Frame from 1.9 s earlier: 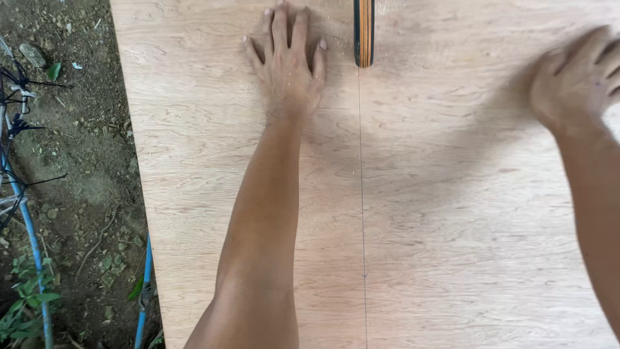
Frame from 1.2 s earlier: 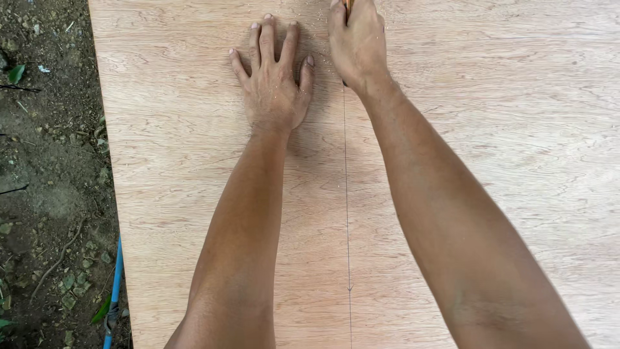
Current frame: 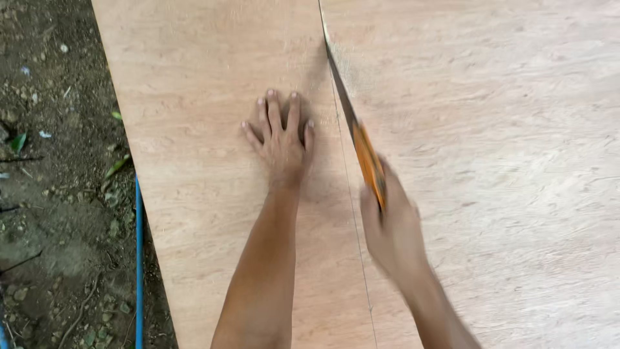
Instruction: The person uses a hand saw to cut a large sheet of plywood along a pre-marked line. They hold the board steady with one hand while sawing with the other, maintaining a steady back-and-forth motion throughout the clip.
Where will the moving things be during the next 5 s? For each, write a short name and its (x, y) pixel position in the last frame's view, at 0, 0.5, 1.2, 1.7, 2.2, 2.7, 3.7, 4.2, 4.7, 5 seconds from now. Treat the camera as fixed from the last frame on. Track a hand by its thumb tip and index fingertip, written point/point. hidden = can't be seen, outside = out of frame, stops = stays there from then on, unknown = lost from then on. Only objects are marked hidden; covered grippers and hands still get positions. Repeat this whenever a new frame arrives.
hand saw with orange and black handle: (360, 136) (329, 42) (342, 86) (327, 39) (323, 32) (345, 116) (331, 61) (326, 46) (324, 45) (347, 137)
right hand: (366, 182)/(382, 149) (331, 64)/(340, 39) (344, 126)/(357, 98) (326, 65)/(339, 42) (324, 49)/(335, 22) (347, 155)/(359, 126) (331, 98)/(347, 70) (326, 74)/(335, 56) (327, 74)/(338, 45) (347, 172)/(362, 141)

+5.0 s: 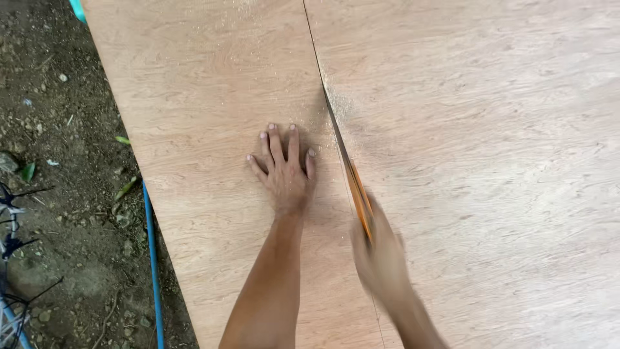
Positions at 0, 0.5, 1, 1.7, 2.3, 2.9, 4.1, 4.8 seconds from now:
hand saw with orange and black handle: (353, 174) (330, 101) (329, 96) (326, 91) (329, 97) (335, 118) (355, 165) (349, 170)
left hand: (312, 153)/(294, 126) (311, 153)/(293, 127) (310, 152)/(292, 125) (309, 153)/(292, 127) (308, 154)/(292, 127) (310, 153)/(293, 127) (377, 189)/(345, 167) (371, 202)/(336, 172)
right hand: (355, 213)/(367, 181) (337, 144)/(348, 118) (329, 127)/(337, 105) (329, 122)/(338, 101) (325, 125)/(337, 105) (416, 147)/(442, 123) (414, 142)/(440, 118) (416, 142)/(442, 118)

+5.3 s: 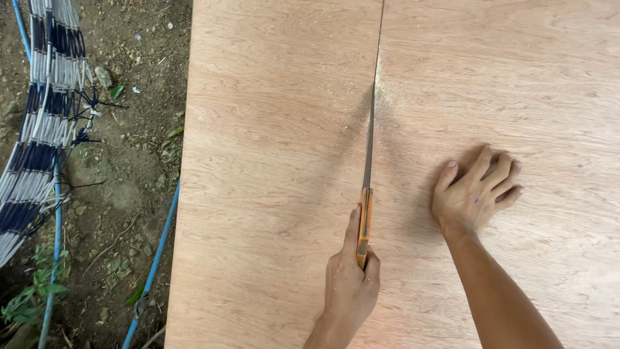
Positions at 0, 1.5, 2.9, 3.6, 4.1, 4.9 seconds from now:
hand saw with orange and black handle: (366, 199) (364, 196) (368, 137) (366, 178) (366, 187) (371, 106)
left hand: (367, 255)/(347, 207) (368, 239)/(348, 191) (372, 184)/(355, 142) (368, 218)/(350, 170) (369, 231)/(349, 184) (384, 133)/(369, 96)
right hand: (451, 165)/(490, 148) (453, 166)/(491, 148) (438, 125)/(472, 100) stops

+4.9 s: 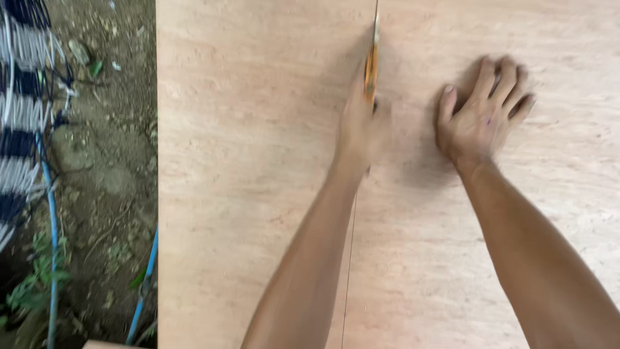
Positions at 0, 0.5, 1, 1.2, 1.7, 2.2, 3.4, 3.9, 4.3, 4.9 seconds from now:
hand saw with orange and black handle: (372, 68) (374, 57) (376, 67) (361, 146) (366, 129) (363, 146) (373, 56) (374, 60) (368, 98) (371, 87)
left hand: (387, 100)/(369, 56) (386, 87)/(370, 44) (384, 114)/(368, 69) (367, 187)/(346, 138) (369, 171)/(350, 124) (367, 192)/(343, 144) (388, 97)/(368, 52) (386, 100)/(369, 69) (379, 143)/(353, 97) (379, 124)/(352, 70)

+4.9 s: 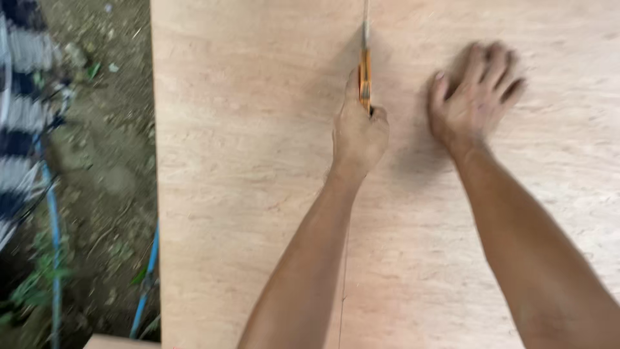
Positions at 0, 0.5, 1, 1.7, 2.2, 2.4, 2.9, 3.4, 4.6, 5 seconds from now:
hand saw with orange and black handle: (365, 72) (369, 38) (366, 55) (348, 167) (349, 168) (361, 94) (366, 87) (355, 146) (370, 64) (364, 84)
left hand: (374, 110)/(346, 56) (382, 81)/(370, 58) (378, 89)/(363, 54) (364, 197)/(337, 143) (361, 203)/(336, 150) (365, 153)/(346, 110) (373, 152)/(347, 105) (365, 198)/(342, 147) (378, 109)/(359, 74) (371, 138)/(351, 95)

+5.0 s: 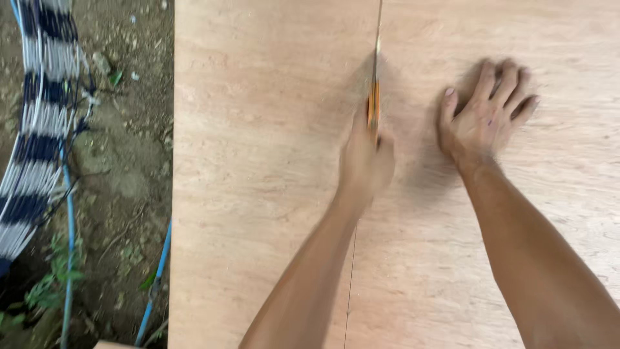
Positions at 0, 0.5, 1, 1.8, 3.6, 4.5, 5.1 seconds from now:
hand saw with orange and black handle: (374, 99) (368, 106) (370, 101) (358, 188) (378, 85) (365, 194) (366, 143)
left hand: (380, 151)/(361, 109) (374, 155)/(357, 115) (376, 151)/(360, 116) (368, 218)/(348, 167) (386, 129)/(365, 84) (375, 224)/(348, 168) (377, 187)/(355, 144)

